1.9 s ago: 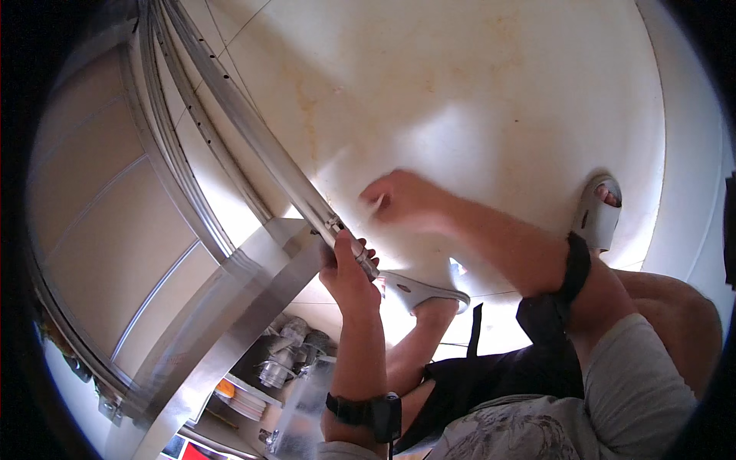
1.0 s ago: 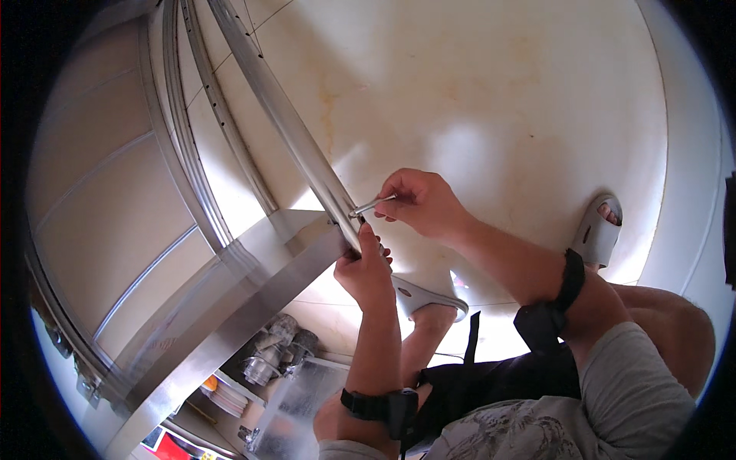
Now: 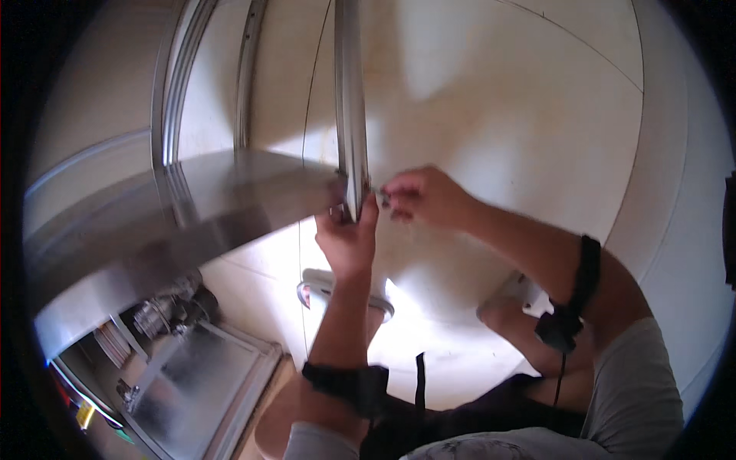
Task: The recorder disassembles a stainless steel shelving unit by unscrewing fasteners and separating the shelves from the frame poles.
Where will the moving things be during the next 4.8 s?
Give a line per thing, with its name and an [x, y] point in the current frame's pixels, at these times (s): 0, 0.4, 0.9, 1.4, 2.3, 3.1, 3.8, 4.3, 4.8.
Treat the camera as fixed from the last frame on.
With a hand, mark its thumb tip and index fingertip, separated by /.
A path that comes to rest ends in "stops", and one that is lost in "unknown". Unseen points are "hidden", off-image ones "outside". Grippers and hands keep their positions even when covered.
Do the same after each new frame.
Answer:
steel frame pole with holes: [350, 75] [350, 36] [309, 75] hidden hidden hidden hidden hidden hidden
left hand: [369, 198]/[350, 195] [366, 208]/[339, 202] [369, 208]/[333, 198] [379, 212]/[345, 196] [374, 210]/[338, 195] [367, 213]/[334, 199] [370, 209]/[331, 195] [365, 213]/[336, 197] [364, 214]/[340, 199]
right hand: [391, 196]/[387, 194] [389, 204]/[385, 202] [400, 186]/[393, 183] [406, 197]/[404, 186] [406, 191]/[396, 164] [405, 185]/[395, 162] [419, 184]/[415, 149] [392, 189]/[387, 166] [390, 185]/[382, 179]

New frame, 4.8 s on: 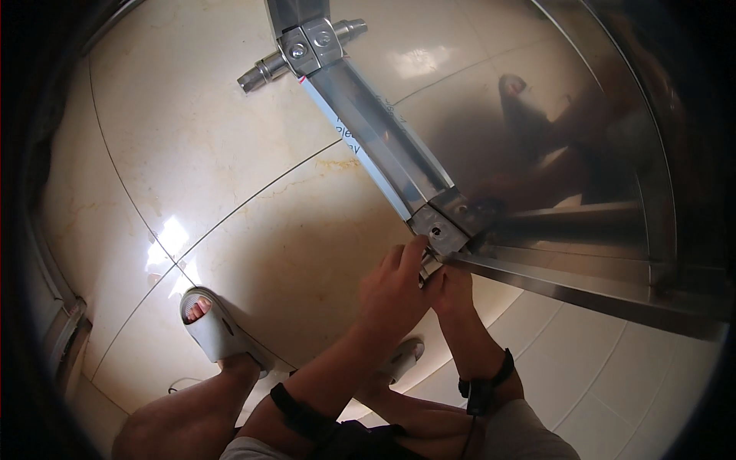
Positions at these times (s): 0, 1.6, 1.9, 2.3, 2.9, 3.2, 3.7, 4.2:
steel frame pole with holes: hidden hidden hidden [551, 172] [509, 172] [500, 158] [501, 155] [501, 149]
left hand: [439, 272]/[423, 240] [440, 276]/[426, 240] [431, 266]/[424, 231] [433, 259]/[419, 234] [425, 252]/[421, 237] [419, 253]/[410, 238] [424, 252]/[422, 233] [424, 242]/[419, 218]
right hand: [441, 256]/[431, 243] [451, 271]/[433, 254] [456, 270]/[437, 251] [452, 259]/[431, 237] [409, 274]/[419, 242] [429, 272]/[428, 241] [417, 274]/[424, 237] [402, 252]/[416, 222]

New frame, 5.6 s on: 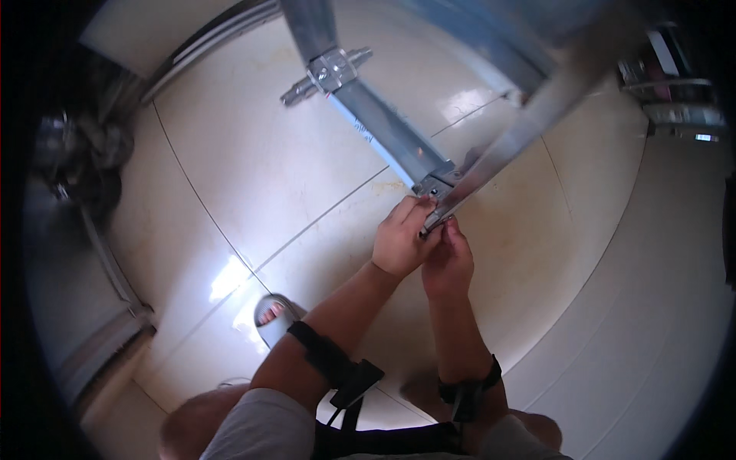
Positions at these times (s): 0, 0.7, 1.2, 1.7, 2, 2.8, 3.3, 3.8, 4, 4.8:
left hand: [437, 228]/[435, 204] [442, 233]/[436, 210] [437, 234]/[429, 210] [430, 230]/[426, 210] [427, 229]/[423, 212] [425, 231]/[426, 214] [420, 233]/[425, 213] [425, 238]/[429, 212] [424, 237]/[424, 212] [432, 226]/[419, 199]
right hand: [453, 228]/[442, 210] [455, 229]/[443, 212] [444, 232]/[437, 214] [465, 213]/[449, 217] [458, 198]/[442, 210] [463, 184]/[448, 199] [452, 188]/[434, 204] [469, 175]/[441, 194] [470, 172]/[438, 194] [442, 195]/[435, 204]

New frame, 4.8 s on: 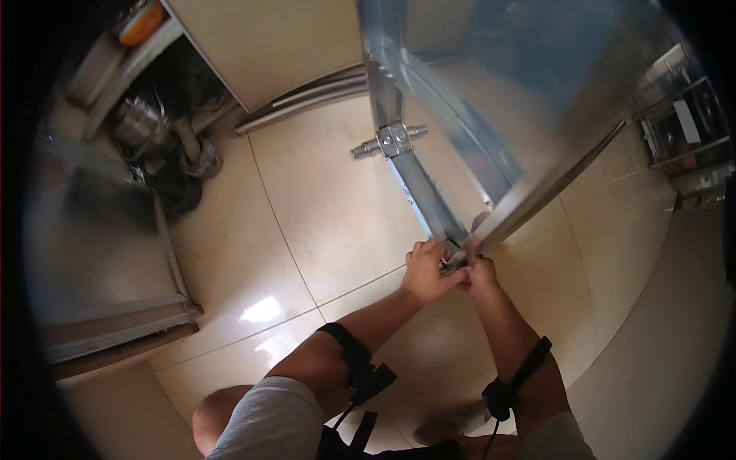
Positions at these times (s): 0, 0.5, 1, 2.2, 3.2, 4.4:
stainless steel shelf panel: [506, 98] [393, 6] outside hidden outside hidden
steel frame pole with holes: [569, 178] [569, 191] [572, 179] [579, 211] [570, 235] [603, 227]
left hand: [455, 272]/[447, 251] [482, 221]/[451, 199] [568, 27]/outside unknown
right hand: [466, 251]/[460, 258] [461, 250]/[457, 262] [459, 248]/[459, 259] [505, 281]/[503, 288] [514, 293]/[512, 299] [523, 319]/[523, 316]

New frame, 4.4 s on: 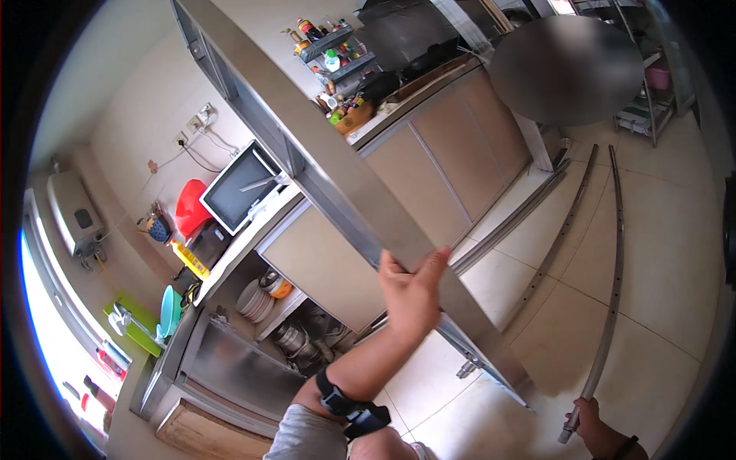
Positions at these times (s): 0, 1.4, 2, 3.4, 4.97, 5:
stainless steel shelf panel: [339, 190] [388, 196] [394, 337] [499, 424] [562, 429] [562, 429]
steel frame pole with holes: [618, 276] [659, 182] [671, 172] [676, 198] [696, 239] [697, 240]
steel frame pole with holes: [560, 242] [587, 157] [602, 203] [630, 227] [644, 243] [644, 243]
left hand: [442, 250]/[421, 236] [605, 183]/[604, 201] [589, 298]/[588, 303] [516, 400]/[512, 399] [658, 336]/[651, 335] [670, 321]/[661, 324]
right hand: [577, 402]/[582, 400] [703, 305]/[697, 315] unknown

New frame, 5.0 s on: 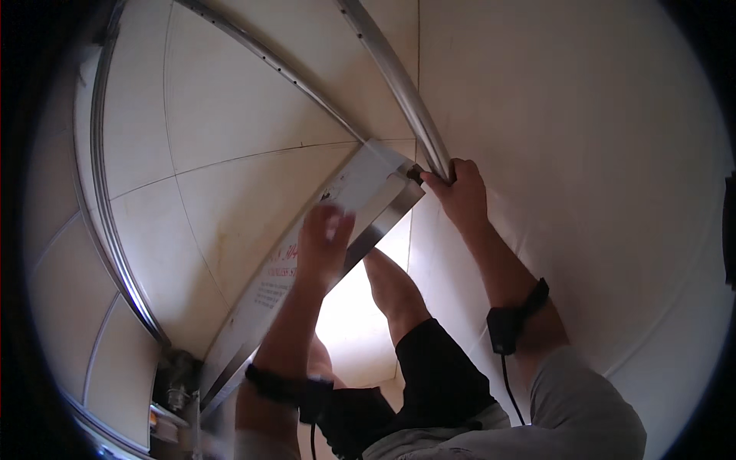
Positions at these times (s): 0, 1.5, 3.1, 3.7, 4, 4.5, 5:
stainless steel shelf panel: [299, 270] [299, 270] [299, 270] [302, 285] [355, 247] stops
steel frame pole with holes: [366, 32] [308, 17] [253, 42] [240, 38] [240, 32] [231, 34] [224, 35]
left hand: [351, 218]/[337, 215] [372, 90]/[364, 71] [356, 108]/[346, 99] [378, 265]/[349, 225] [352, 196]/[329, 161] [330, 84]/[313, 98] [333, 88]/[315, 103]
right hand: [427, 177]/[449, 173] [420, 186]/[427, 166] [427, 203]/[429, 181] [431, 205]/[434, 178] [432, 201]/[436, 173] [435, 208]/[439, 181] [441, 210]/[443, 185]

